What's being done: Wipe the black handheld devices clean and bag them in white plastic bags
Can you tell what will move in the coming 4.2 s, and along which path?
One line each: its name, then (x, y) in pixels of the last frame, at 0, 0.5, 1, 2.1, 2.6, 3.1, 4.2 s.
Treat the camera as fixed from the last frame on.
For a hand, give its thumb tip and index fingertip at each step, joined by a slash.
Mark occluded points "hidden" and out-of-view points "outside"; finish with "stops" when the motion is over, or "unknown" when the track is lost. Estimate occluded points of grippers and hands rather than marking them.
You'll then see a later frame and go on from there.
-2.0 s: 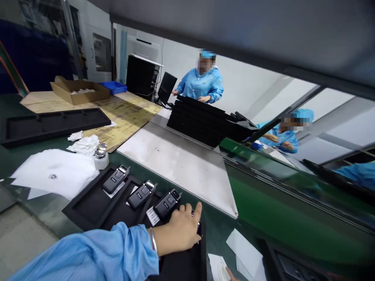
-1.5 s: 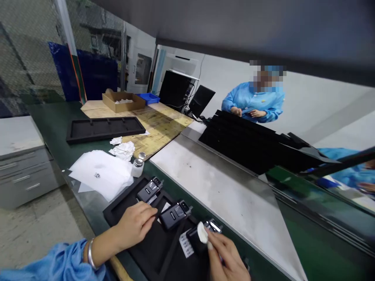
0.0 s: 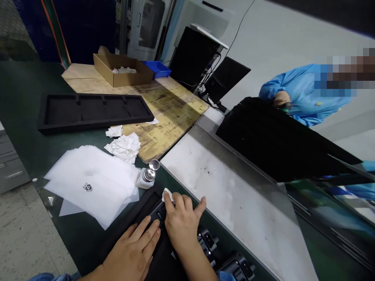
small white wiping cloth: (167, 195) (177, 208) (206, 233) (212, 237) (202, 223) (207, 231) (260, 279)
left hand: (145, 246)/(161, 230) (144, 250)/(162, 230) outside/(194, 274) outside/(195, 278) outside/(194, 277) outside/(196, 279) outside
right hand: (174, 204)/(167, 193) (185, 222)/(178, 206) (219, 255)/(210, 236) (220, 251)/(209, 231) (212, 241)/(203, 224) (220, 253)/(209, 234) outside/(252, 269)

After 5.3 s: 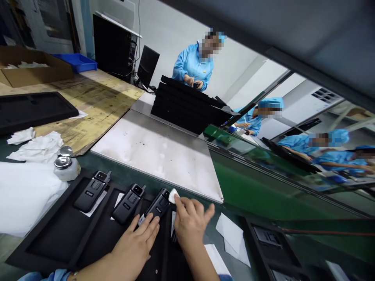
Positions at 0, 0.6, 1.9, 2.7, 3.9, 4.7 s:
small white wiping cloth: (173, 196) (207, 216) (188, 212) (203, 235) (193, 248) (151, 218)
left hand: (152, 253)/(160, 226) (150, 255)/(163, 228) outside/(192, 250) outside/(189, 254) (180, 278)/(181, 260) (150, 250)/(151, 227)
right hand: (179, 206)/(173, 197) (214, 230)/(205, 218) (197, 221)/(187, 209) (212, 245)/(200, 232) (202, 258)/(194, 242) (161, 223)/(154, 213)

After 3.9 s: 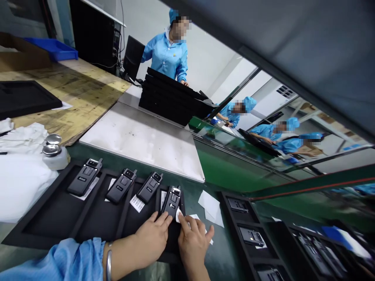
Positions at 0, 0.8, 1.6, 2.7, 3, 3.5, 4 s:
small white wiping cloth: (179, 215) (142, 196) (154, 202) (122, 194) (110, 197) (83, 192) (75, 185)
left hand: (169, 240)/(170, 227) (143, 222)/(143, 204) (141, 221)/(143, 208) (115, 228)/(116, 211) (102, 228)/(106, 210) (82, 221)/(82, 204) (80, 222)/(82, 205)
right hand: (186, 221)/(180, 211) (152, 199)/(145, 192) (161, 207)/(155, 199) (128, 199)/(121, 191) (117, 201)/(109, 194) (89, 191)/(81, 186) (86, 189)/(76, 185)

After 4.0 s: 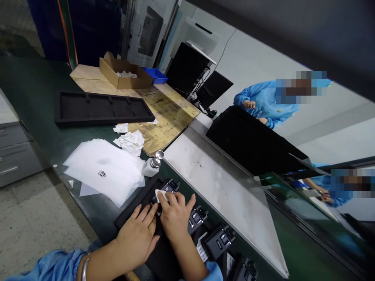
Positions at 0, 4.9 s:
small white wiping cloth: (160, 195) outside
right hand: (168, 205)/(161, 196) outside

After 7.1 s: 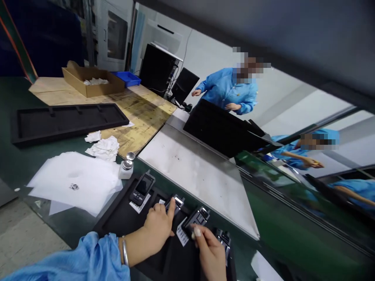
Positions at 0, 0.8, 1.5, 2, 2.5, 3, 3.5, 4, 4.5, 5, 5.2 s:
black handheld device: (196, 221) (196, 221) (196, 221) (196, 221) (195, 217) (213, 240) (200, 216) (195, 218) stops
black handheld device: (223, 244) (223, 244) (223, 244) (223, 244) (223, 244) (223, 244) (223, 244) (221, 246) (228, 250) (229, 245) (227, 244)
left hand: (172, 234)/(173, 198) (174, 221)/(171, 206) (160, 206)/(166, 197) (181, 222)/(184, 203) (202, 228)/(188, 200) (209, 253)/(203, 232) (187, 274)/(190, 267) (184, 273)/(190, 267) (195, 253)/(201, 249) (218, 266)/(223, 253) (218, 258)/(221, 246)
right hand: (197, 226)/(192, 225) (172, 206)/(170, 205) (171, 199)/(169, 195) (199, 240)/(198, 226) (233, 263)/(219, 247) (223, 247)/(213, 232) (192, 216)/(197, 218) (218, 247)/(235, 248) (242, 264)/(228, 245) (246, 256)/(230, 250) (245, 264)/(224, 252)

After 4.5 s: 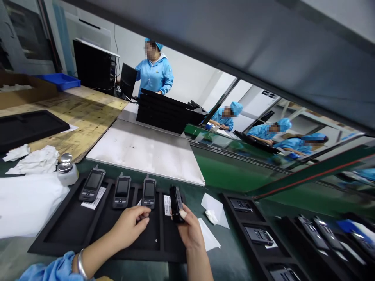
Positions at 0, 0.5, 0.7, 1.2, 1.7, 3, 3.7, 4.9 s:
small white wiping cloth: (212, 216) (212, 216) (212, 216) (212, 215) (179, 219) (147, 196) (92, 198) (126, 183)
left hand: (146, 218)/(152, 213) (169, 219)/(172, 208) (170, 213)/(171, 204) (169, 213)/(171, 206) (190, 222)/(188, 226) (114, 221)/(122, 205) (99, 222)/(101, 205) (102, 227)/(107, 210)
right hand: (181, 207)/(177, 200) (184, 201)/(176, 203) (183, 206)/(173, 206) (217, 219)/(215, 212) (183, 236)/(180, 226) (146, 202)/(141, 197) (96, 188)/(83, 188) (126, 183)/(118, 183)

